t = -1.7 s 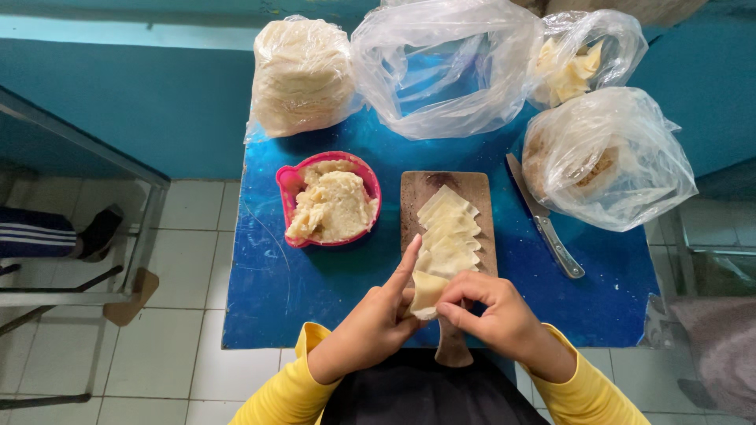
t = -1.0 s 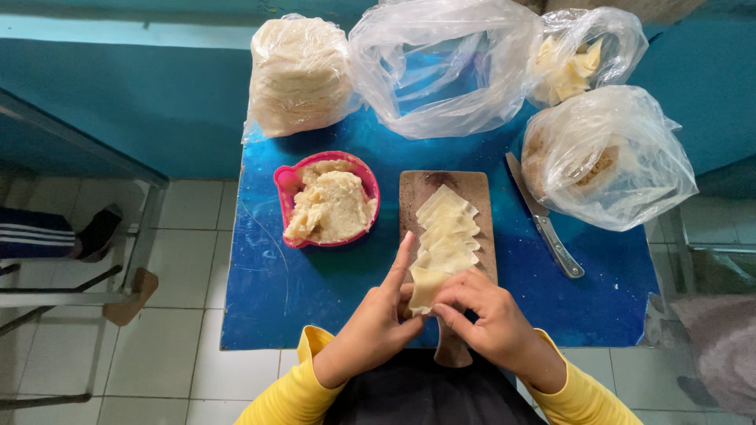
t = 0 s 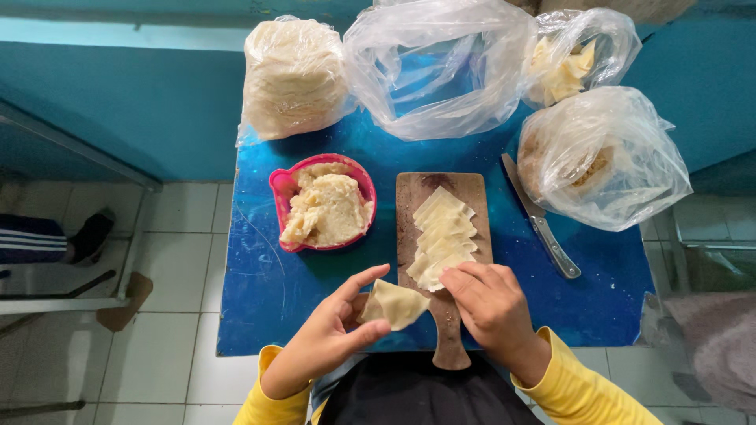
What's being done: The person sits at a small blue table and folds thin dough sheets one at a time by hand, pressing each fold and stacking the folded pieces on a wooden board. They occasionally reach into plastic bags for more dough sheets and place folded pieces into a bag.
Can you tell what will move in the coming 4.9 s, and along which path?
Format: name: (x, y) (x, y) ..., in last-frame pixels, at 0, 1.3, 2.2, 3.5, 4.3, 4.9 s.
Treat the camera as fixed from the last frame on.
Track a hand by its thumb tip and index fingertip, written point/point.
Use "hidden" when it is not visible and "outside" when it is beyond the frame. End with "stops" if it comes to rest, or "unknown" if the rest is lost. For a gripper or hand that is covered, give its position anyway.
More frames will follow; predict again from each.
small bunch of dough sheets: (395, 305) (397, 290) (380, 291) (422, 311) (378, 282) (426, 314)
left hand: (385, 327)/(386, 268) (372, 307)/(384, 250) (367, 302)/(358, 240) (414, 317)/(408, 239) (371, 291)/(346, 228) (413, 332)/(427, 265)
right hand: (454, 292)/(446, 273) (437, 312)/(439, 286) (467, 286)/(469, 274) (455, 289)/(450, 286) (450, 324)/(440, 310) (448, 317)/(446, 296)

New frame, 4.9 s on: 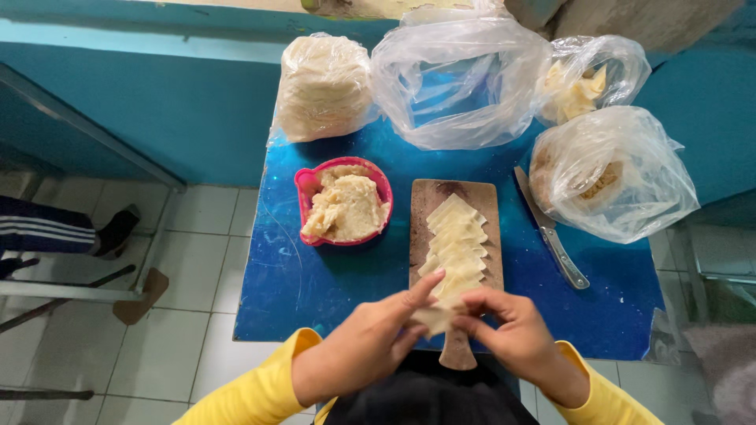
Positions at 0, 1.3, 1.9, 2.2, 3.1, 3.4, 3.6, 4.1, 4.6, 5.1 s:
plastic bag of stacked dough sheets: (324, 87) (298, 72) (322, 101) (338, 95) (305, 88) (309, 88) (313, 90) (319, 97) stops
small bunch of dough sheets: (436, 316) (450, 171) hidden hidden hidden hidden hidden hidden hidden hidden
left hand: (423, 331)/(439, 265) (219, 13)/(256, 5) (287, 30)/(312, 44) (325, 51)/(305, 38) (359, 103)/(369, 82) (355, 124)/(368, 115) (334, 145)/(337, 142) (301, 170)/(288, 155) (311, 179)/(312, 171) (311, 153)/(292, 140)
right hand: (457, 323)/(455, 303) (458, 154)/(445, 157) (394, 68)/(397, 79) (408, 38)/(406, 52) (375, 130)/(368, 114) (375, 142)/(372, 142) (386, 154)/(378, 147) (384, 250)/(359, 217) (378, 256)/(357, 228) (377, 255)/(365, 226)

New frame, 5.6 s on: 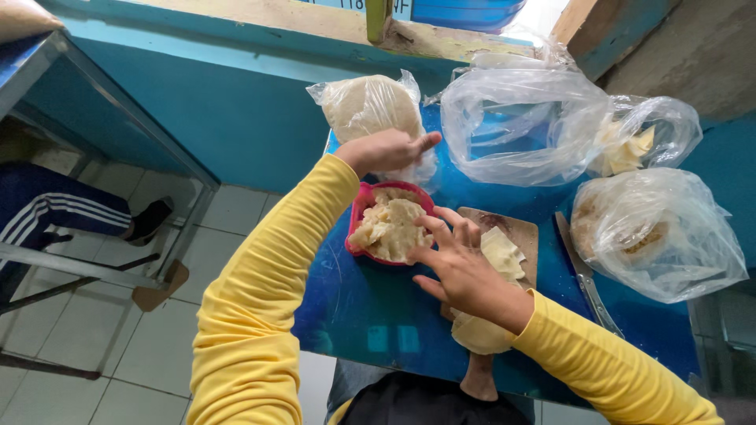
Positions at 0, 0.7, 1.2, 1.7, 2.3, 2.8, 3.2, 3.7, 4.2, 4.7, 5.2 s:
kitchen knife: (584, 276) (584, 276) (584, 276) (584, 276) (584, 276) (584, 276) (584, 276) (589, 307) outside hidden hidden
large empty clear plastic bag: (522, 122) (522, 122) (522, 122) (522, 122) (522, 122) (522, 122) (522, 122) (522, 122) (522, 122) (502, 110) (504, 133)
left hand: (439, 136)/(414, 169) (376, 148)/(373, 155) (461, 321)/(477, 287) (465, 316)/(468, 271) (466, 317)/(468, 270) (469, 318)/(469, 270) (469, 319)/(468, 271) (473, 322)/(466, 270) (497, 328)/(504, 283) (481, 164)/(503, 136) (493, 196)/(521, 165)
right hand: (418, 283)/(413, 261) (423, 284)/(416, 259) (517, 317)/(488, 298) (536, 338)/(500, 310) (514, 311)/(480, 289) (519, 287)/(483, 260) (563, 276)/(538, 247) (612, 350)/(632, 318) outside (664, 194)/(677, 166) (645, 198)/(658, 155)

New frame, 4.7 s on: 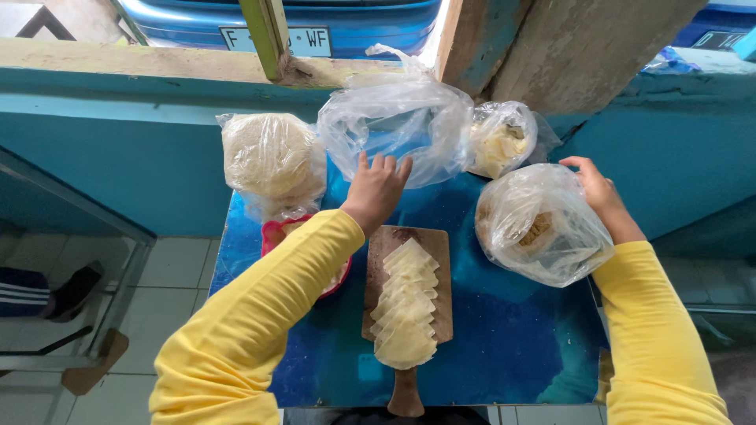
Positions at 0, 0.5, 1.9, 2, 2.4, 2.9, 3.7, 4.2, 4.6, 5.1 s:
large empty clear plastic bag: (396, 130) (396, 152) stops
left hand: (393, 182)/(408, 153) (405, 210)/(425, 178) (338, 330)/(325, 297) (340, 331)/(327, 298) (341, 328)/(328, 297) (382, 343)/(375, 305) (397, 338)/(387, 296) (397, 338)/(388, 295) (398, 328)/(394, 286) (397, 284)/(400, 267)
right hand: (557, 185)/(563, 159) (542, 191)/(545, 152) (365, 301)/(345, 286) (364, 299)/(344, 286) (370, 286)/(348, 277) (442, 306)/(405, 292) (440, 306)/(404, 295) (447, 260)/(418, 242) (447, 261)/(420, 227) (436, 271)/(434, 221)

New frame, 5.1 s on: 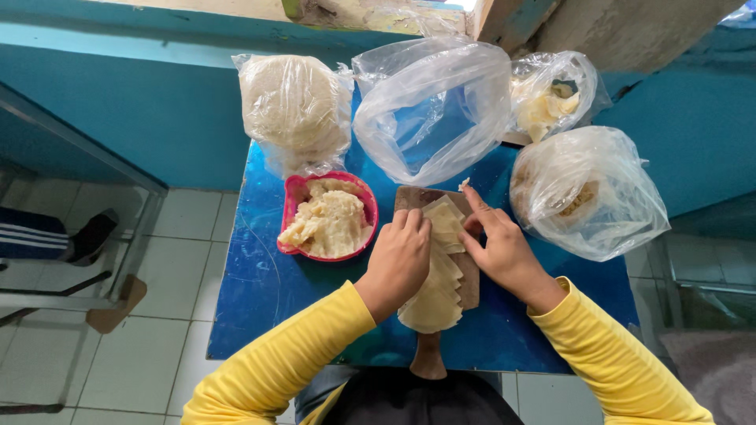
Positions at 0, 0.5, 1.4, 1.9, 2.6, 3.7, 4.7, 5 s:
left hand: (421, 247)/(424, 230) (418, 244)/(423, 227) (417, 246)/(419, 233) (420, 244)/(421, 227) (431, 250)/(425, 210) stops
right hand: (462, 236)/(465, 183) (463, 237)/(474, 183) (462, 239)/(478, 185) (465, 230)/(478, 179) (477, 239)/(449, 215) (477, 211)/(449, 190) (496, 224)/(466, 215) (462, 216)/(456, 215)

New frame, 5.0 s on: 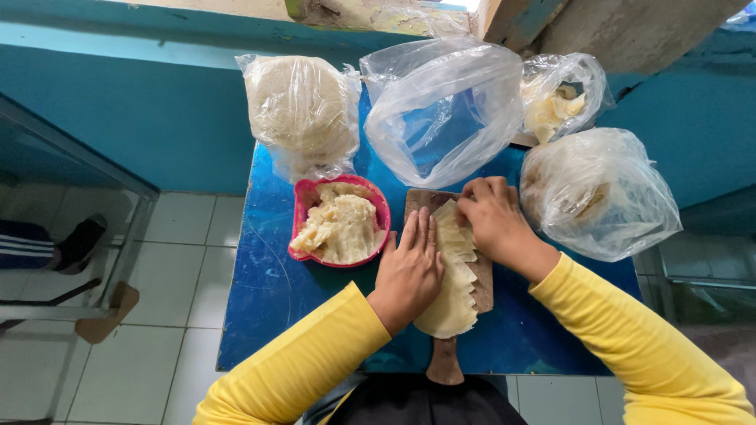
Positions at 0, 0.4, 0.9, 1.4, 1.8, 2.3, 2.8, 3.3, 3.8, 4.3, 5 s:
left hand: (440, 254)/(430, 216) (440, 255)/(431, 216) (437, 256)/(429, 217) (439, 258)/(434, 218) (438, 257)/(428, 220) (430, 261)/(429, 223) (427, 259)/(427, 225) (423, 262)/(423, 221) (425, 263)/(424, 221) (425, 259)/(425, 218) (427, 304)/(417, 262)
right hand: (468, 217)/(461, 216) (500, 235)/(452, 229) (487, 235)/(448, 220) (478, 219)/(444, 198) (485, 211)/(463, 186) (489, 202)/(470, 177) (480, 256)/(445, 230) (487, 245)/(460, 226) (477, 225)/(441, 207) (491, 210)/(477, 193) (486, 284)/(450, 265)

